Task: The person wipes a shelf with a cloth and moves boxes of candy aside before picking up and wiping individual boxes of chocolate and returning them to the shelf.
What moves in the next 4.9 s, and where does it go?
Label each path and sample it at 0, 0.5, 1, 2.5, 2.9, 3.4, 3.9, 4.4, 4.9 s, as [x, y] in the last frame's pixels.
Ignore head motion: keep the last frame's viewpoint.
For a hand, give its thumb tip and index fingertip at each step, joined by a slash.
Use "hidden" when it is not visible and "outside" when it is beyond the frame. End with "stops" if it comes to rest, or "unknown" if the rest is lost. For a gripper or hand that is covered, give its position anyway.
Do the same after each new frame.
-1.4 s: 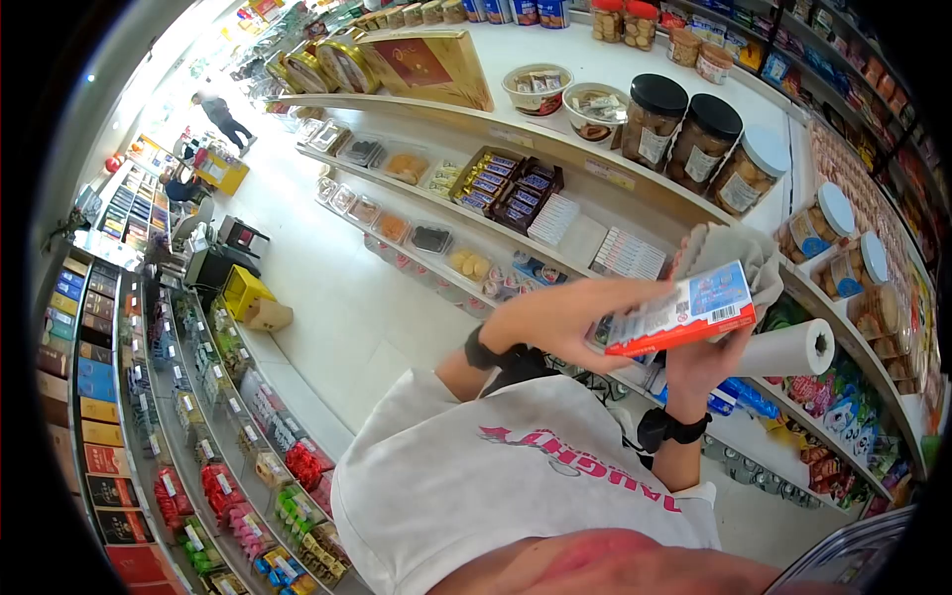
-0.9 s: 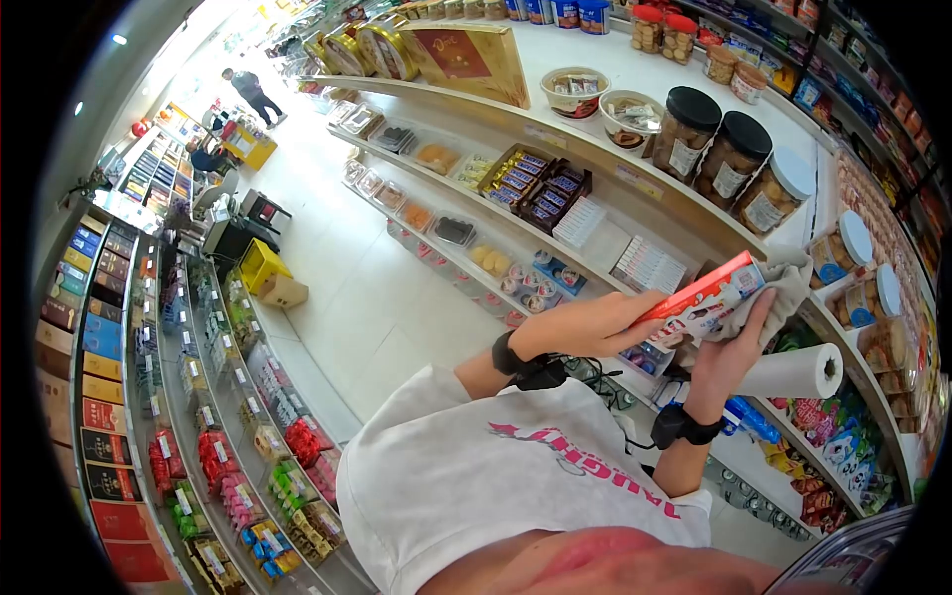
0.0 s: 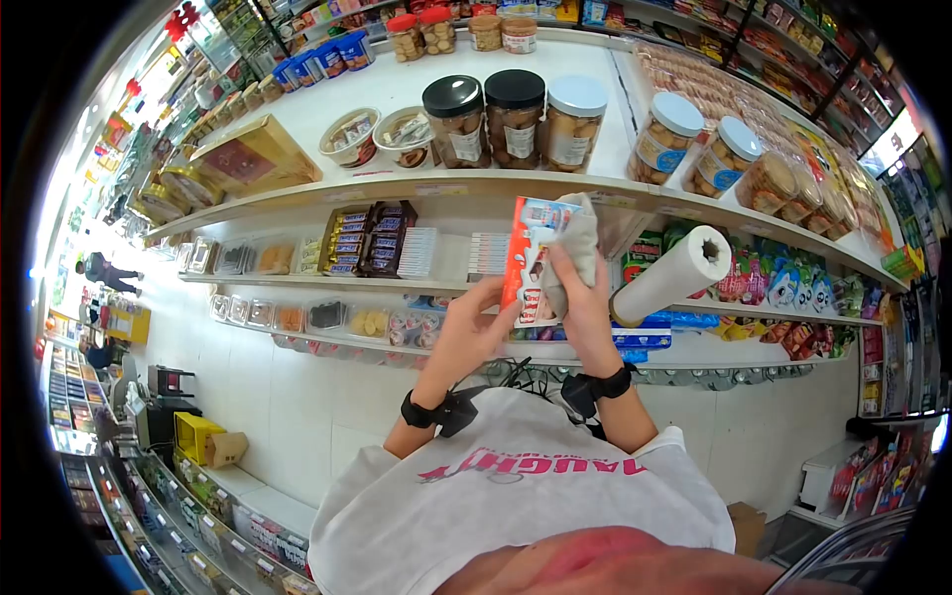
Kinder chocolate box: [537, 260] [485, 280] [473, 272] [476, 267] [475, 268] [475, 259] [471, 259] [484, 255] [490, 278]
gray cleaning cloth: [574, 245] [535, 265] [546, 251] [556, 262] [553, 259] [551, 249] [501, 259] [458, 304] [551, 256]
left hand: [517, 307]/[518, 281] [468, 266]/[471, 257] [430, 264]/[447, 257] [422, 270]/[448, 261] [411, 267]/[446, 258] [415, 261]/[449, 247] [423, 260]/[459, 242] [415, 264]/[455, 246] [461, 284]/[471, 243]
right hand: [555, 252]/[558, 234] [519, 287]/[518, 263] [538, 252]/[531, 250] [543, 264]/[540, 248] [541, 263]/[538, 246] [532, 263]/[539, 244] [490, 286]/[508, 238] [459, 334]/[449, 281] [538, 258]/[537, 248]

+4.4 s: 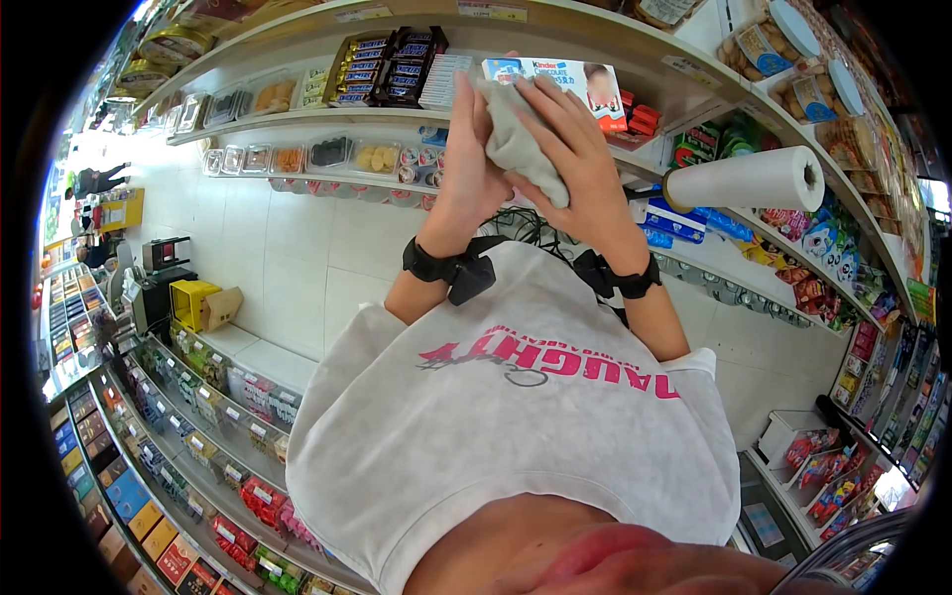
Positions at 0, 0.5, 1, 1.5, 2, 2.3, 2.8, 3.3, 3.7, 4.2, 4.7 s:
Kinder chocolate box: [559, 83] [557, 114] [591, 113] [617, 134] [665, 171] [658, 169] [630, 153] [506, 157] [458, 129] [434, 101] [442, 74]
gray cleaning cloth: [518, 137] [635, 108] [676, 132] [668, 155] [706, 208] [720, 235] [677, 196] [573, 139] [521, 133] [472, 115] [478, 117]
left hand: [462, 79]/[518, 67] [526, 113]/[542, 67] [551, 94]/[574, 69] [586, 105]/[605, 97] [645, 142]/[658, 136] [641, 140]/[653, 135] [608, 120]/[623, 113] [478, 131]/[509, 118] [433, 113]/[444, 107] [416, 72]/[409, 76] [461, 104]/[460, 88]
right hand: [509, 176]/[512, 105] [621, 106]/[617, 95] [694, 127]/[670, 108] [680, 151]/[647, 133] [718, 216]/[687, 189] [729, 246]/[699, 216] [690, 196]/[661, 172] [558, 139]/[562, 139] [510, 119]/[512, 123] [453, 108]/[466, 110] [467, 117]/[481, 115]

